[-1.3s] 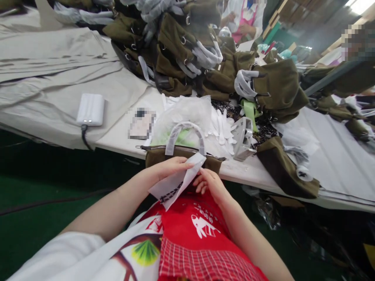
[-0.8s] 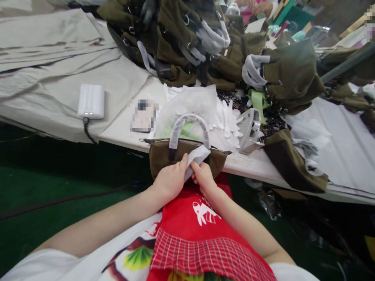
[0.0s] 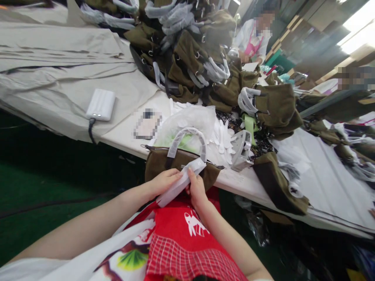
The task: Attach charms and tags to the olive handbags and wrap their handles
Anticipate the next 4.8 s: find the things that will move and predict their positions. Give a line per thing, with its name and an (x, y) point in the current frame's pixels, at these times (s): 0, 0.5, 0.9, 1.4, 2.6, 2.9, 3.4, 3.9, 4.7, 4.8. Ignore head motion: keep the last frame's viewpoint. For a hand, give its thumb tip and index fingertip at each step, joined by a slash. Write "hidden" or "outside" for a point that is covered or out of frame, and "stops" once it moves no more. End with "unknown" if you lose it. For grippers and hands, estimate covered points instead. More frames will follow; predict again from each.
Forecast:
left hand: (183, 172)/(183, 180) (189, 178)/(187, 179) (191, 179)/(188, 178) (191, 179)/(189, 178) (175, 190)/(178, 179) (167, 187)/(170, 178) (167, 188)/(168, 188) (182, 201)/(183, 197) stops
right hand: (190, 168)/(187, 180) (251, 160)/(249, 161) (252, 157)/(249, 159) (228, 172)/(223, 175) (184, 185)/(180, 189) (171, 180)/(171, 190) (208, 177)/(207, 180) (252, 157)/(250, 159) (181, 199)/(184, 207) (178, 198)/(182, 207)

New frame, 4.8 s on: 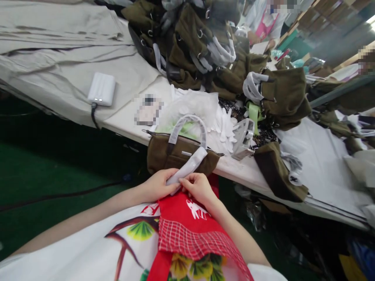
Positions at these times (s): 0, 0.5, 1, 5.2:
white handle wrapping paper: (187, 168) (185, 172) (180, 167) hidden
left hand: (182, 185)/(185, 180) (182, 173)/(181, 184) (156, 150)/(147, 144) unknown
right hand: (178, 180)/(181, 189) (182, 179)/(186, 184) (211, 163)/(214, 160) unknown

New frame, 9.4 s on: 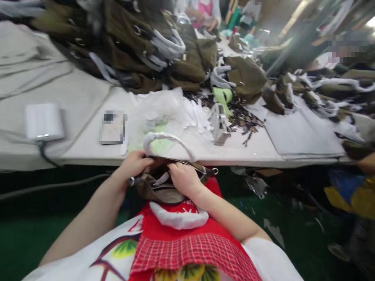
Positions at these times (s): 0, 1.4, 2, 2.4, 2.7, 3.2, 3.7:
olive handbag with white-wrapped handles: (170, 185) (160, 185) (157, 185) (158, 185) (158, 185) (156, 186) (151, 192)
small light green tag: hidden hidden hidden hidden (160, 131) (158, 129) (125, 149)
right hand: (172, 172)/(168, 169) (171, 141)/(170, 139) (158, 137)/(157, 136) (159, 138)/(158, 135) (162, 133)/(161, 130) (162, 128)/(161, 130) (123, 152)/(131, 147)

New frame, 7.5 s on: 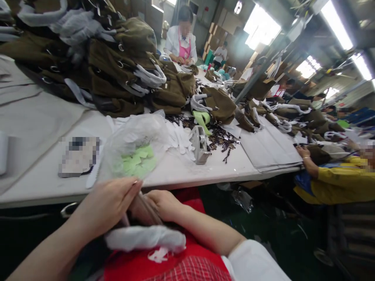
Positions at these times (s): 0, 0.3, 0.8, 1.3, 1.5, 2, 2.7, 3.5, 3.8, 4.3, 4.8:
olive handbag with white-wrapped handles: (138, 217) (154, 204) (154, 206) (153, 208) (152, 211) (150, 211) (145, 212) (149, 208) (152, 207) (150, 214) (139, 211)
left hand: (139, 187)/(138, 196) (156, 173)/(152, 181) (152, 174)/(149, 182) (150, 177)/(147, 183) (150, 178)/(148, 185) (145, 183)/(147, 185) (140, 184)/(142, 187) (144, 182)/(144, 188) (149, 185)/(150, 185) (142, 191)/(142, 195) (136, 193)/(140, 194)
right hand: (144, 200)/(144, 204) (197, 172)/(195, 170) (204, 168)/(202, 168) (226, 164)/(224, 165) (225, 160)/(226, 163) (207, 158)/(207, 160) (223, 160)/(224, 163) (242, 180)/(239, 189) (227, 177)/(226, 188) (176, 164)/(177, 170) (142, 186)/(141, 189)

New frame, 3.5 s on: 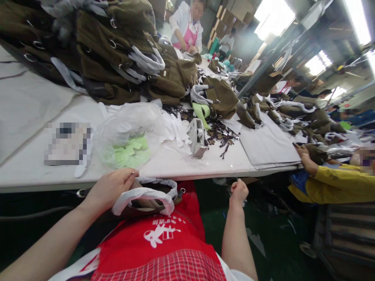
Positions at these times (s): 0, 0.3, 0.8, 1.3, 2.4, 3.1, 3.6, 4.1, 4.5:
olive handbag with white-wrapped handles: (139, 201) (142, 201) (140, 207) (128, 204) (122, 209) (134, 195) (142, 185) (149, 177) (139, 197)
dark charm with metal ring: hidden hidden hidden hidden hidden hidden hidden (192, 93) (172, 111)
left hand: (136, 175)/(136, 180) (140, 178)/(142, 178) (132, 184)/(133, 187) (125, 186)/(131, 187) (110, 184)/(121, 183) (131, 123)/(133, 120) (195, 120)/(194, 117) (191, 102)/(191, 102) (170, 113)/(168, 116)
right hand: (238, 177)/(234, 186) (223, 174)/(221, 185) (169, 158)/(170, 164) (132, 179)/(132, 182) (117, 188)/(122, 194) (131, 170)/(135, 176) unknown

